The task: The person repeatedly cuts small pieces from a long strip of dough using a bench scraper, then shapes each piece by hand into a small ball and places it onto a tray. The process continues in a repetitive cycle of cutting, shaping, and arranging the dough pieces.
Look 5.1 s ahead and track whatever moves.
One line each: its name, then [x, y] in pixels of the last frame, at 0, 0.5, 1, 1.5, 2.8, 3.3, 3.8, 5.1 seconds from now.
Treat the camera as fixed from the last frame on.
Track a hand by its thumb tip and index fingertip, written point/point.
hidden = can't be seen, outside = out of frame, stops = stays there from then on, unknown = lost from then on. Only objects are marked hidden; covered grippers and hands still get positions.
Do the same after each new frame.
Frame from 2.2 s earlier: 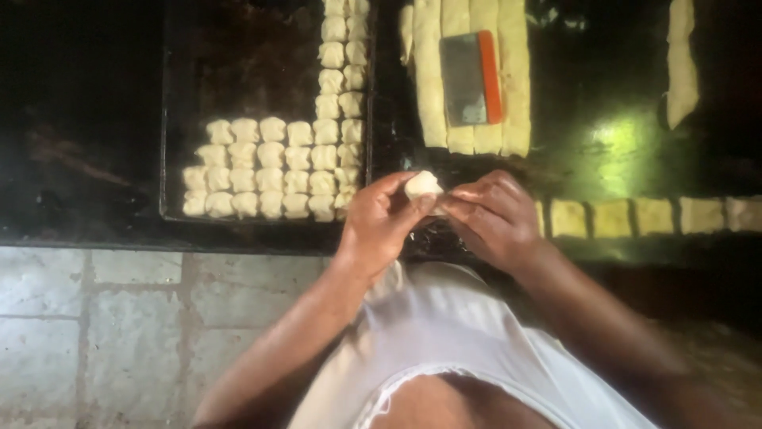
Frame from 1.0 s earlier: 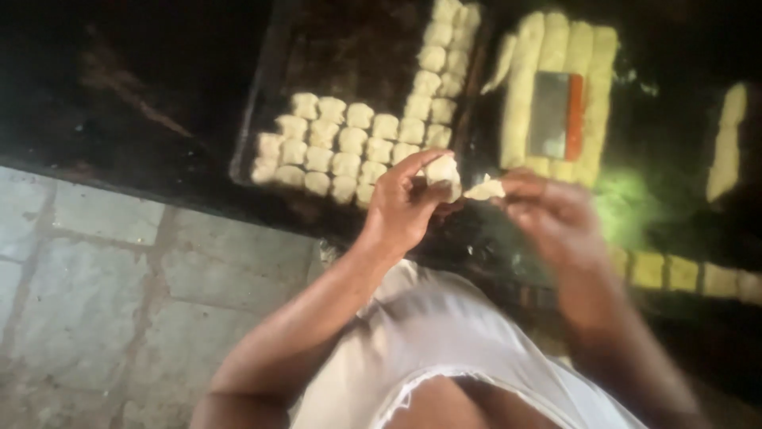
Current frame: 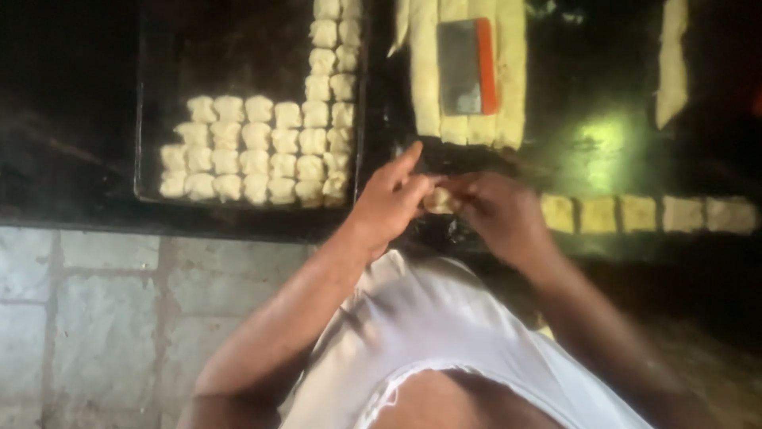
dough piece: [438, 199] [450, 192] [337, 100] [358, 95] [322, 90] stops
dough piece: [543, 215] [543, 215] [543, 215] [543, 215] [324, 152] [341, 151] [454, 155] [479, 188]
tapered dough scrap: [400, 24] [400, 24] [400, 24] [400, 24] [440, 14] [439, 201] hidden [430, 172]
left hand: [425, 184]/[421, 151] [308, 159]/[313, 119] [286, 152]/[275, 120] [357, 103]/[360, 90] [322, 165]/[321, 147] [340, 167]/[326, 142] [452, 168]/[449, 144] [479, 182]/[478, 182]
right hand: [458, 206]/[446, 185] [442, 194]/[460, 190] [349, 103]/[346, 83] [500, 122]/[477, 94] [436, 56]/[426, 41] [450, 201]/[442, 198] [451, 210]/[446, 194] [492, 187]/[496, 177]

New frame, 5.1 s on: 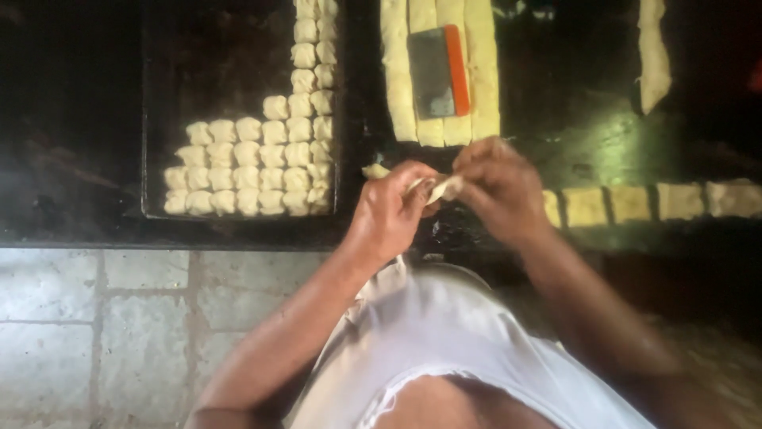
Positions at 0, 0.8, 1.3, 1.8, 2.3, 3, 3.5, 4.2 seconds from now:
dough piece: [442, 188] [415, 202] [418, 208] [408, 203] [411, 198] [371, 190] [279, 72] [294, 72]
left hand: [434, 182]/[435, 182] [402, 211]/[386, 218] [400, 215]/[387, 222] [395, 223]/[383, 226] [414, 205]/[423, 192] [382, 191]/[358, 152] [243, 121]/[240, 111] [306, 79]/[306, 65]
right hand: [448, 186]/[450, 176] [495, 204]/[501, 197] [470, 207]/[478, 197] [437, 193]/[436, 152] [429, 218]/[432, 207] [394, 202]/[385, 181] [300, 62]/[323, 70] [519, 176]/[518, 170]

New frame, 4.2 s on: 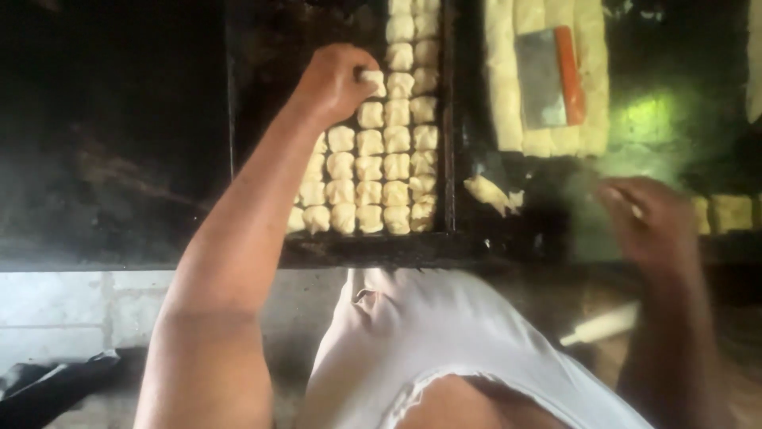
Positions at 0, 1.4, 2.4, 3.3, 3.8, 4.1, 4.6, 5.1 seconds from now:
dough piece: [373, 82] [386, 107] stops
dough piece: [700, 214] [524, 213] [538, 198] [552, 214] [546, 229] [500, 237] [528, 252] [528, 245]
small dough scrap: hidden hidden hidden hidden hidden [599, 241] [522, 185] [522, 185]
left hand: [374, 85]/[373, 69] [485, 209]/[482, 197] [506, 193]/[510, 175] [540, 196]/[537, 181] [525, 234]/[506, 237] [489, 247]/[473, 247] [517, 263]/[505, 217] [515, 243]/[516, 223]
right hand: [602, 198]/[599, 191] [526, 218]/[524, 200] [546, 195]/[544, 184] [539, 219]/[554, 217] [550, 220]/[567, 201] [630, 273]/[629, 232] [517, 233]/[512, 223] [521, 263]/[533, 245]

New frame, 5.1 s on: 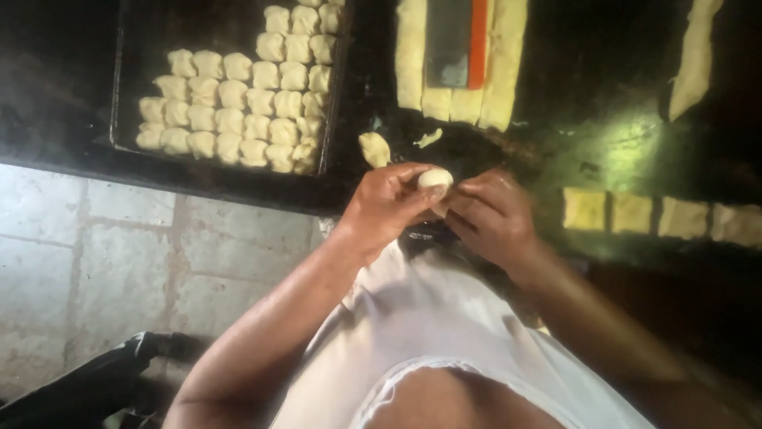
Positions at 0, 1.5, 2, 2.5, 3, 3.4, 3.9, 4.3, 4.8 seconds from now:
dough piece: [436, 185] outside outside stops
dough piece: [583, 209] [583, 209] [583, 209] [525, 206] [466, 185] [468, 174] [412, 168] [425, 193] [413, 174]
left hand: [435, 191]/[442, 172] outside outside [485, 193]/[484, 163] [450, 168]/[461, 171] [461, 198]/[452, 186] [405, 193]/[397, 191] [438, 209]/[439, 158] [408, 166]/[416, 155]
right hand: [436, 211]/[446, 190] [503, 95]/[492, 81] [676, 205]/[678, 176] [532, 218]/[545, 179] [464, 206]/[467, 178] [472, 181]/[468, 157] [471, 173]/[475, 159] [433, 168]/[433, 155] [423, 195]/[431, 180]

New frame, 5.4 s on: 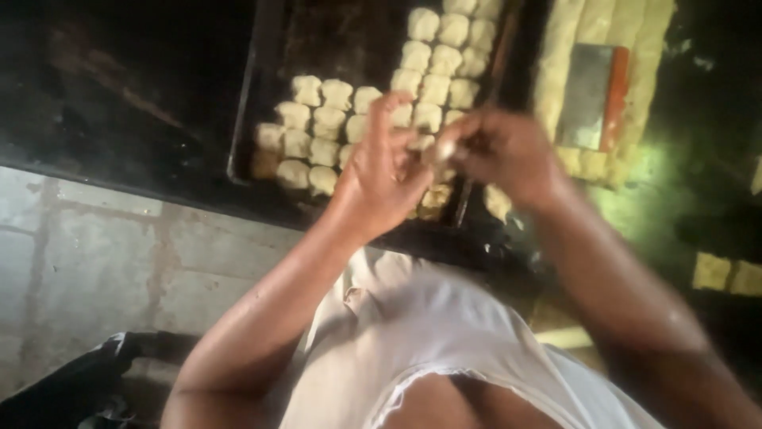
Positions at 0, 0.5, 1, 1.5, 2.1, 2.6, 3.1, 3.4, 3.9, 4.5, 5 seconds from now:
dough piece: [442, 151] outside outside outside stops
dough piece: [712, 272] [712, 272] [712, 272] [712, 272] [607, 245] [571, 245] [571, 233] [529, 222] [522, 217] [497, 204] [511, 28]
left hand: [432, 154]/[411, 97] [382, 40]/[387, 14] outside outside [559, 240]/[555, 214] [527, 219]/[538, 219] [545, 243]/[533, 233] [488, 230]/[480, 228] [504, 232]/[496, 189] [477, 202]/[478, 190] [404, 180]/[399, 130]
right hand: [450, 145]/[445, 126] outside [602, 187]/[603, 173] [732, 253]/[732, 236] [591, 257]/[602, 216] [539, 258]/[565, 230] [552, 230]/[554, 211] [601, 268]/[613, 259] [522, 203]/[523, 186] [491, 215]/[494, 206] [553, 16]/[557, 13]

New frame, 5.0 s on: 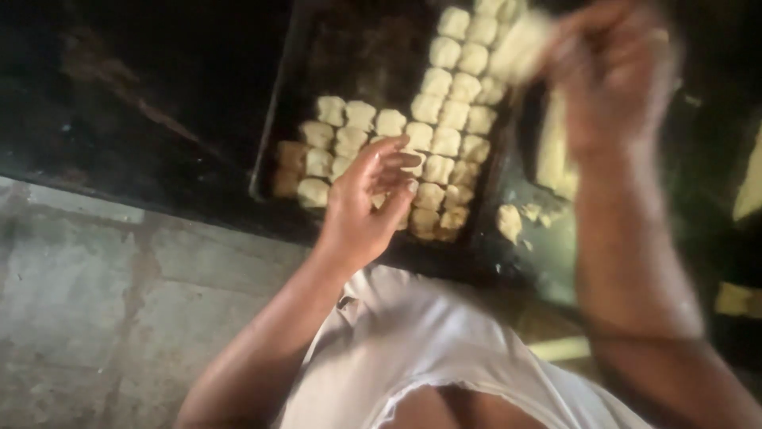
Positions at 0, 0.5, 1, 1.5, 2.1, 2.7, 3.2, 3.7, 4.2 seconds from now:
dough piece: [520, 48] [546, 36] [576, 22] [611, 5] [611, 5] [611, 5] hidden hidden hidden
dough piece: [736, 300] [736, 300] [736, 300] [677, 292] [607, 282] [581, 270] [533, 258] [516, 225] [496, 216]
left hand: [408, 186]/[405, 138] [367, 174]/[370, 162] [380, 182]/[379, 168] [467, 196]/[472, 182] [596, 286]/[594, 266] [565, 272]/[563, 260] [505, 247]/[495, 245] [501, 239]/[499, 222] [498, 228]/[498, 200]
right hand: [558, 39]/[561, 37] outside outside [707, 283]/[710, 263] [601, 286]/[598, 267] [566, 250]/[567, 241] [593, 304]/[604, 292] [521, 224]/[519, 209] [506, 246]/[507, 239]

